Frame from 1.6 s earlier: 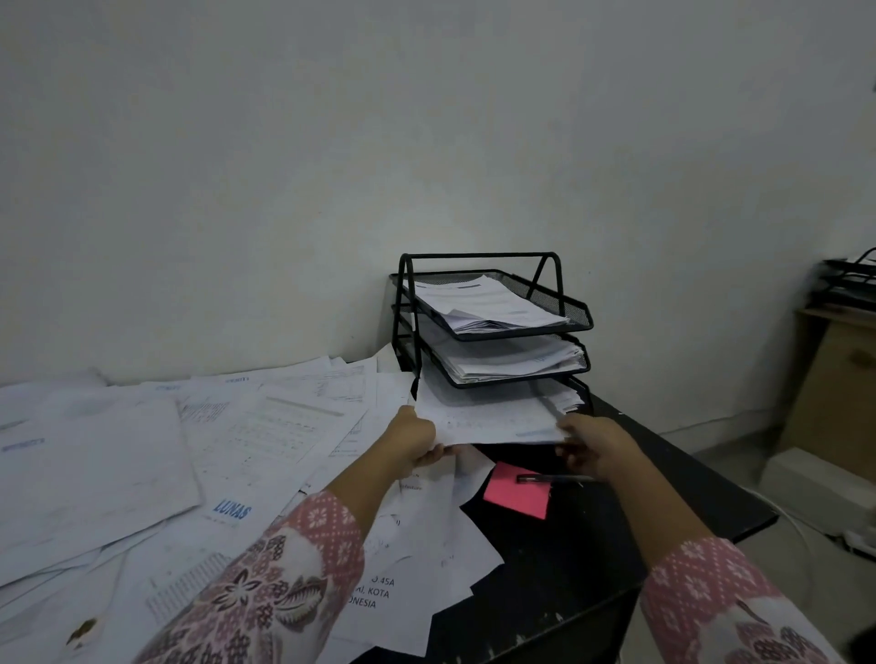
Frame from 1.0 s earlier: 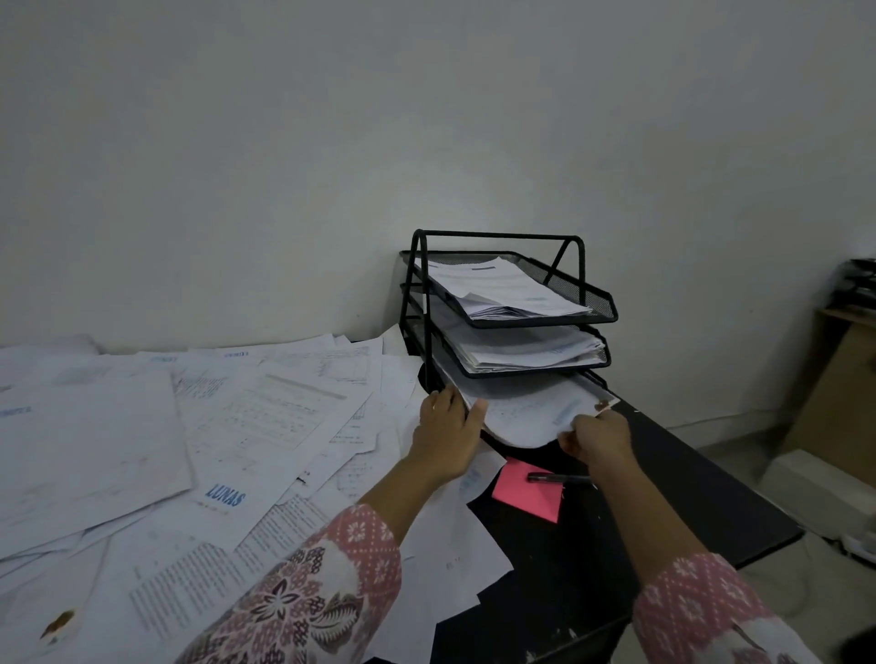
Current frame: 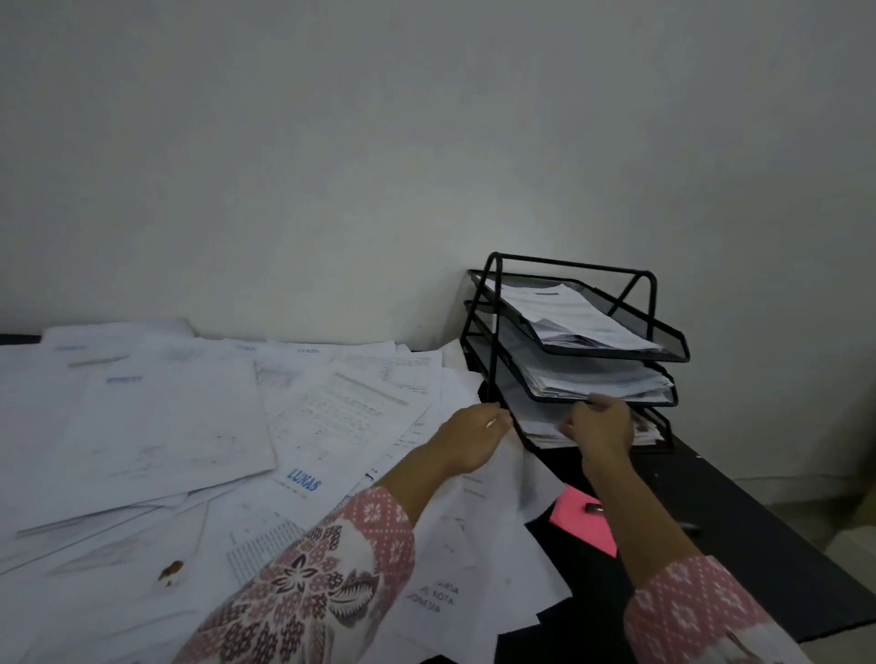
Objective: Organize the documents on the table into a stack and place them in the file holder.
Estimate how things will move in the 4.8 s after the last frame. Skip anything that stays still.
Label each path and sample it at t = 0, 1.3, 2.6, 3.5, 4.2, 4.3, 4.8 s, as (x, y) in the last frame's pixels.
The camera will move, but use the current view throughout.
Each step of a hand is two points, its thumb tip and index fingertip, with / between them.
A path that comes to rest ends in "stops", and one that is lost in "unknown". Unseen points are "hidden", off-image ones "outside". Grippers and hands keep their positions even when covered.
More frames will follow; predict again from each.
paper stack with blue LUNAS stamp: (338, 431) (334, 429) (235, 439) (266, 426) (243, 423) (235, 428) (225, 398)
left hand: (509, 418)/(510, 420) (151, 441)/(71, 412) (152, 429)/(142, 397) (113, 404)/(82, 397) (111, 431)/(125, 421) (142, 422)/(144, 431) (132, 419)/(127, 392)
right hand: (579, 412)/(585, 398) (354, 440)/(390, 424) (302, 410)/(319, 400) (320, 425)/(330, 414) (313, 417)/(323, 405) (306, 417)/(315, 404) (280, 409)/(295, 411)

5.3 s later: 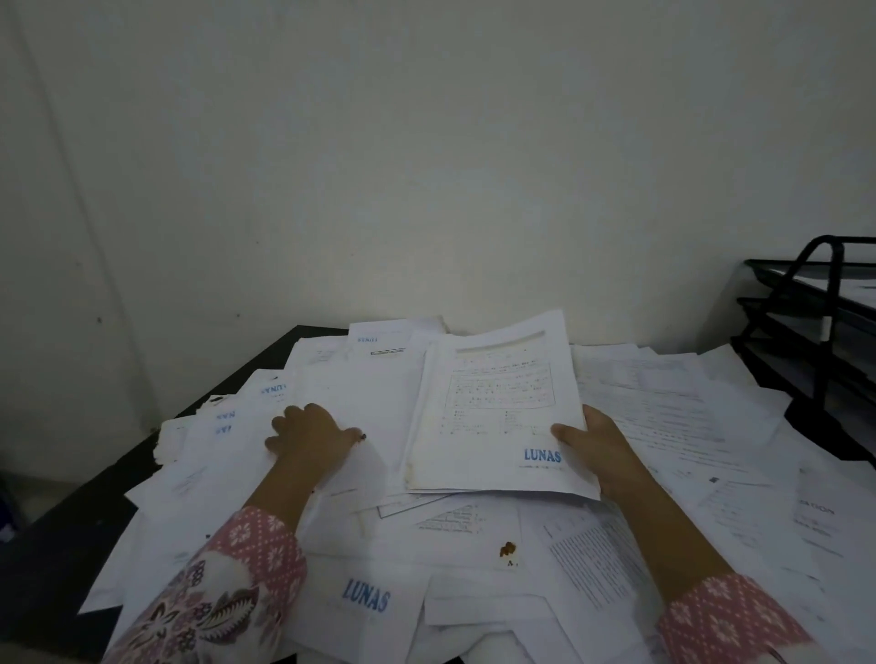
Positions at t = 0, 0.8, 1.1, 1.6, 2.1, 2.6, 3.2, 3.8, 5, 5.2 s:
paper stack with blue LUNAS stamp: (500, 408) (456, 422) (448, 425) (497, 340) (517, 362) (607, 372) (800, 499) outside outside outside
left hand: (360, 426)/(313, 417) (354, 424)/(331, 395) (399, 426)/(375, 416) (424, 356)/(421, 320) (452, 333)/(446, 321) (530, 335)/(525, 309) (723, 418)/(706, 384) (817, 463)/(807, 437) (817, 491)/(753, 487) (812, 510)/(754, 473)
right hand: (554, 426)/(555, 408) (518, 427)/(521, 410) (499, 431)/(503, 414) (557, 362)/(574, 344) (592, 351)/(597, 340) (724, 316)/(724, 322) outside outside outside outside

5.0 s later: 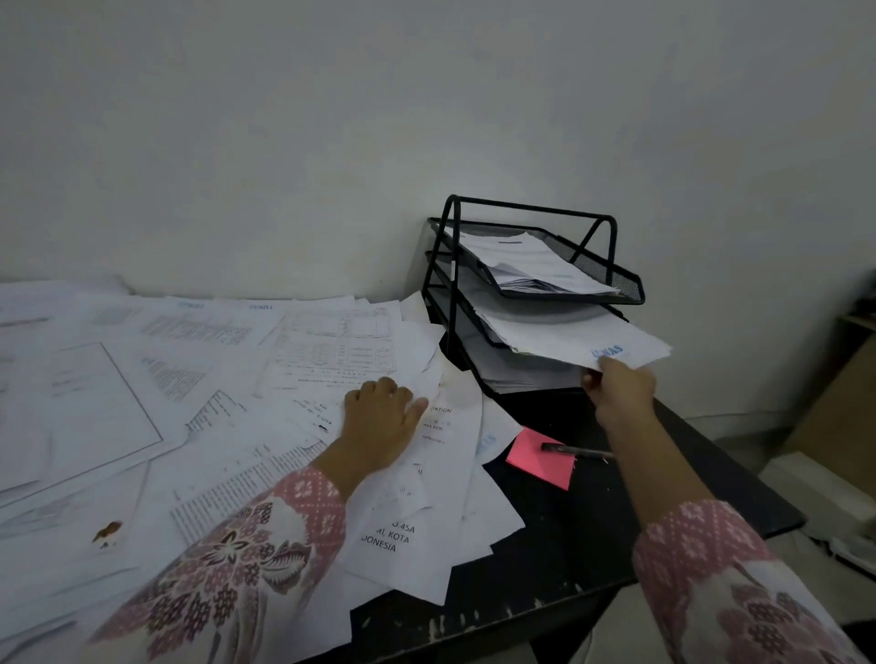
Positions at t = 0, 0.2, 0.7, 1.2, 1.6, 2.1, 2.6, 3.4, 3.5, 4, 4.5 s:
paper stack with blue LUNAS stamp: (568, 335) (561, 335) (546, 321) (545, 314) (553, 321) stops
paper stack with printed table form: (328, 356) (328, 356) (328, 356) (328, 356) (328, 356) (328, 356) (328, 356) (328, 356) (328, 356) (328, 356) (337, 379)
left hand: (425, 399)/(405, 406) (423, 414)/(408, 394) (419, 412)/(407, 392) (416, 410)/(405, 388) (374, 401)/(381, 390) (187, 395)/(187, 374) (138, 420)/(135, 396) (215, 395)/(224, 380) (240, 395)/(238, 379) (258, 393)/(238, 390) (252, 384)/(234, 385)
right hand: (595, 365)/(604, 353) (601, 344)/(599, 344) (599, 329)/(591, 331) (573, 335)/(564, 328) (447, 345)/(447, 346) (282, 404)/(310, 384) (262, 412)/(314, 377) (260, 408)/(299, 435) (298, 383)/(336, 395) (335, 408)/(400, 378) (408, 412)/(410, 411)

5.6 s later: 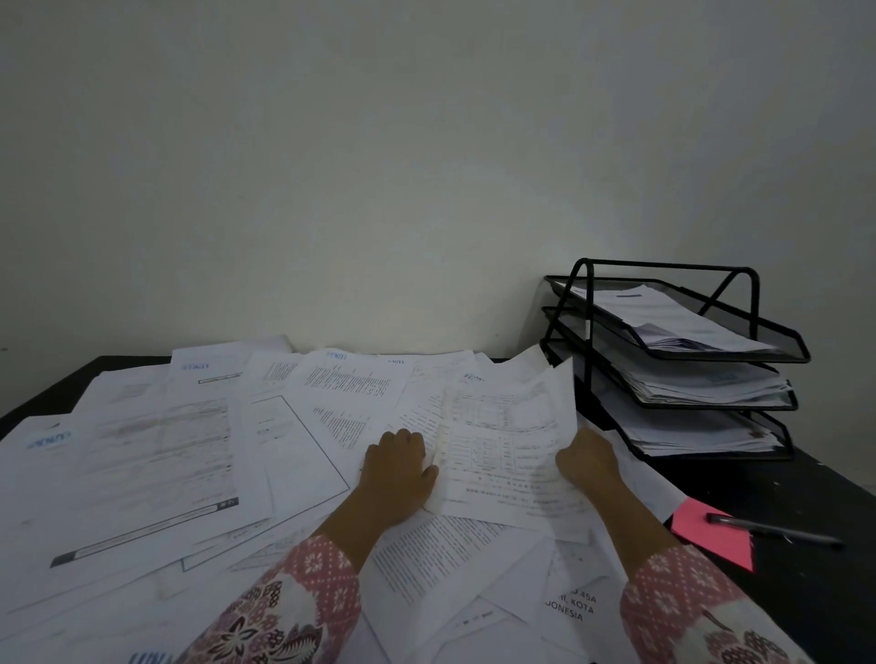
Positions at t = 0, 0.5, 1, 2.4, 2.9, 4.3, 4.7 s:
paper stack with printed table form: (504, 445) (491, 453) (480, 466) (364, 433) (299, 456) (270, 358) (314, 360)
left hand: (436, 454)/(422, 446) (432, 446)/(407, 425) (425, 456)/(414, 451) (159, 465)/(116, 475) (177, 450)/(155, 450) (190, 355)/(179, 356) (240, 323)/(234, 312)
right hand: (570, 452)/(566, 457) (547, 462)/(554, 464) (522, 471)/(540, 468) (436, 435)/(430, 439) (363, 433)/(375, 423) (351, 358)/(356, 334) (394, 323)/(407, 302)

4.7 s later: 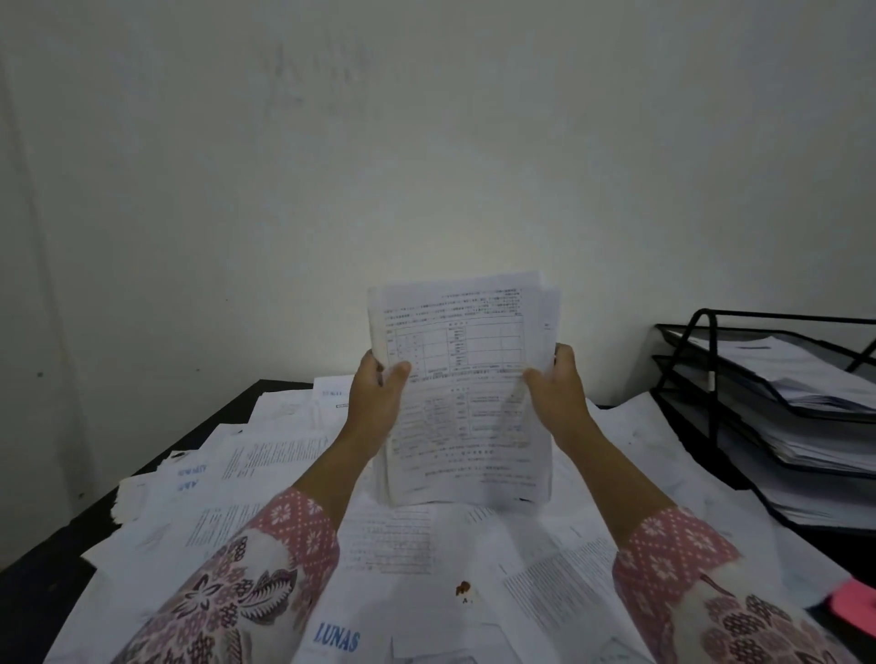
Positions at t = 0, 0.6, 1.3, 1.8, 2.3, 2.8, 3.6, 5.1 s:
paper stack with printed table form: (463, 393) (480, 397) (532, 385) (641, 505) (711, 566) (808, 573) (868, 534) (837, 500)
left hand: (404, 359)/(398, 349) (425, 356)/(408, 340) (470, 342)/(461, 327) (579, 463)/(567, 441) (644, 532)/(633, 521) (715, 544)/(706, 514) (820, 547)/(766, 515) (703, 540)/(682, 521)
right hand: (527, 365)/(537, 346) (550, 360)/(565, 339) (619, 322)/(627, 321) (737, 447)/(728, 451) (840, 526)/(824, 525) outside outside outside

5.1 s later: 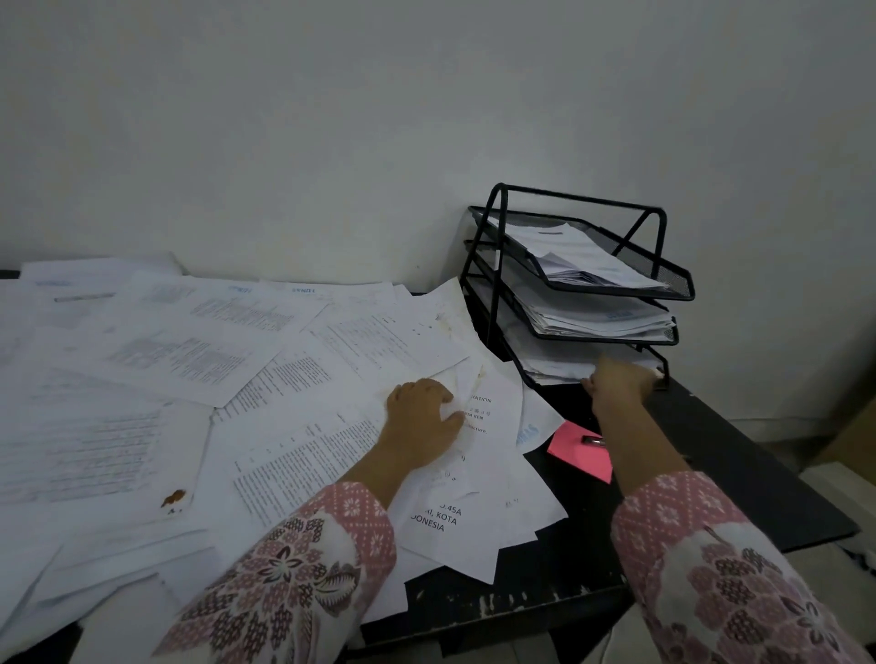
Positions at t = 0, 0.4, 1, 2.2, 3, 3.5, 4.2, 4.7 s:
paper stack with printed paragraphs: (205, 342) (205, 342) (205, 342) (206, 362) (207, 361) (168, 394) (167, 406) (218, 402)
left hand: (462, 408)/(452, 393) (367, 366)/(388, 360) (175, 390)/(164, 371) (39, 424)/outside outside (44, 393)/(43, 394) (76, 404)/(72, 396) (101, 391)/(103, 354)
right hand: (598, 364)/(611, 365) (443, 344)/(459, 339) (270, 393)/(313, 375) (281, 381)/(293, 372) (277, 393)/(282, 389) (271, 406)/(268, 399) (278, 387)/(320, 373) (364, 379)/(368, 381)

